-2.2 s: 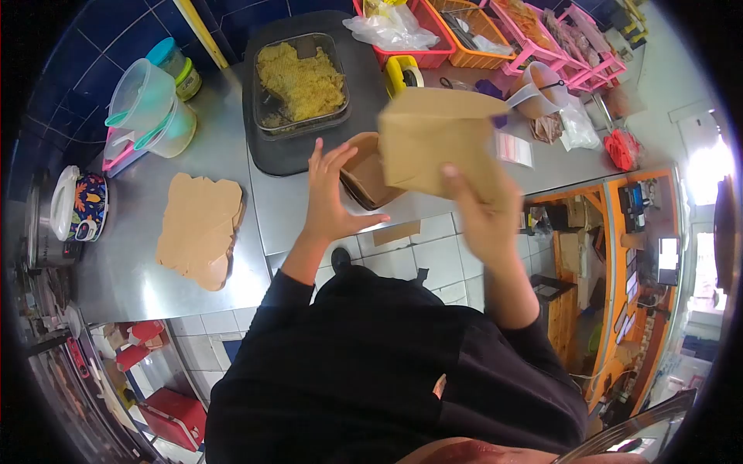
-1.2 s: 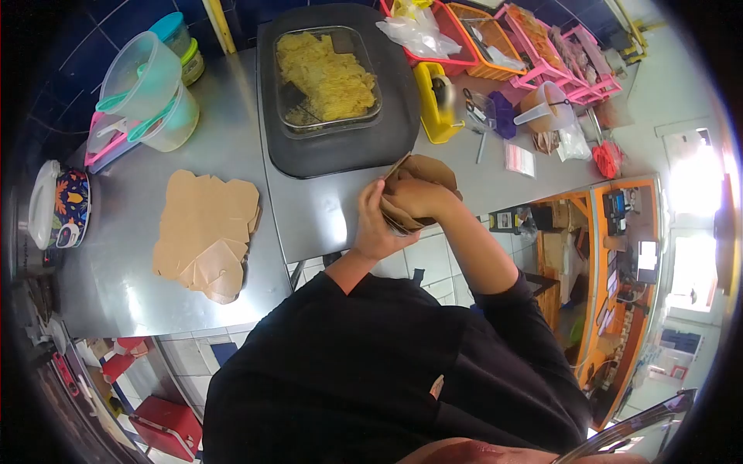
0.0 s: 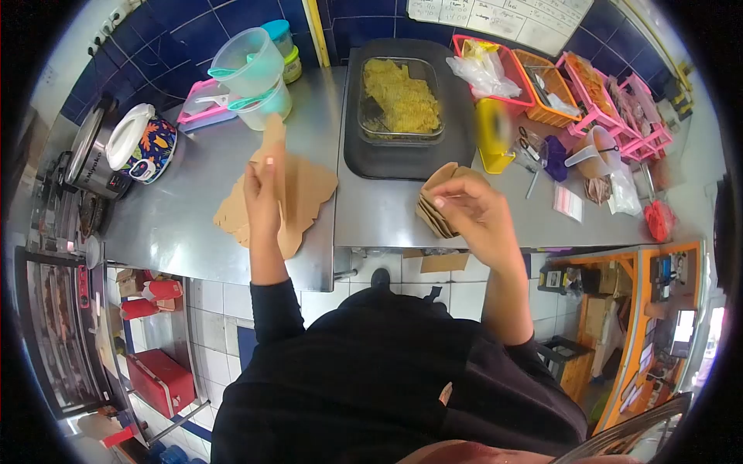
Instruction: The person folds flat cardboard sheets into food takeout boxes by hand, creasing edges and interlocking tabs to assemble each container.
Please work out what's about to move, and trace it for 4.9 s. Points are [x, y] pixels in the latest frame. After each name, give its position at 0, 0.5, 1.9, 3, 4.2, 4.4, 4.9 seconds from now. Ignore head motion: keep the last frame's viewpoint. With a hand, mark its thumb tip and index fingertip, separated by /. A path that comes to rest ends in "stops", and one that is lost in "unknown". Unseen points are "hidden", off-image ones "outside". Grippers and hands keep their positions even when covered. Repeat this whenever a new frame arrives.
brown die-cut cardboard box sheet: [274, 168] [379, 198] [437, 263] [420, 227] [424, 223] [509, 188] [543, 187]
left hand: [272, 158]/[271, 161] [298, 287]/[357, 169] [445, 218]/[428, 206] [425, 212]/[427, 179] [429, 248]/[431, 181] [493, 260]/[493, 199] [526, 260]/[538, 248]
right hand: [435, 207]/[432, 190] [391, 212]/[402, 140] [456, 210]/[461, 208] [481, 197]/[480, 195] [504, 220]/[500, 194] [577, 194]/[574, 177] [544, 257]/[572, 233]

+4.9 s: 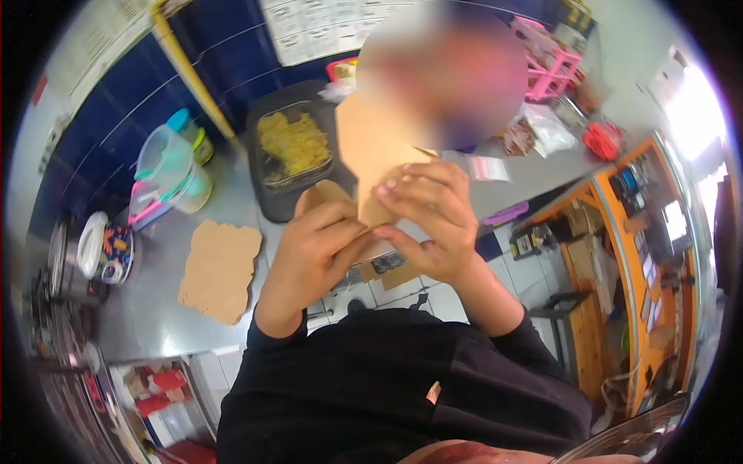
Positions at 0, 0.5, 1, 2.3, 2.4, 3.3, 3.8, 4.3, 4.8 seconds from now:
brown die-cut cardboard box sheet: [374, 168] [511, 202] [597, 246] [516, 197] [503, 202] [434, 188] [402, 170] [397, 200] [359, 186]
left hand: [365, 240]/[367, 224] [471, 243]/[457, 245] [564, 291]/[564, 282] [518, 233]/[524, 196] [508, 238]/[514, 199] [429, 236]/[441, 184] [393, 224]/[403, 211] [416, 236]/[408, 211] [387, 241]/[383, 223]
right hand: [379, 230]/[383, 196] [502, 288]/[512, 276] [587, 314]/[590, 304] [543, 225]/[570, 184] [529, 232]/[554, 176] [451, 228]/[456, 185] [419, 219]/[424, 188] [408, 207]/[415, 155] [391, 233]/[391, 213]

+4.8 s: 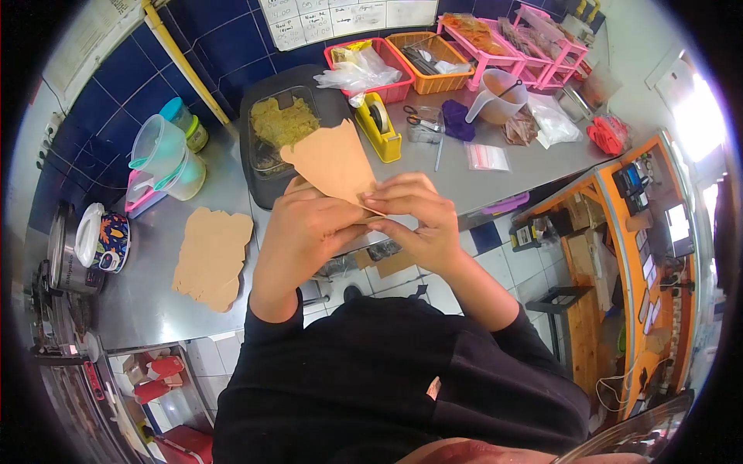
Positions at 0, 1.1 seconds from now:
brown die-cut cardboard box sheet: [339, 176] [373, 178]
left hand: [368, 234]/[363, 215] [376, 198]/[372, 188]
right hand: [373, 226]/[372, 205] [407, 203]/[407, 187]

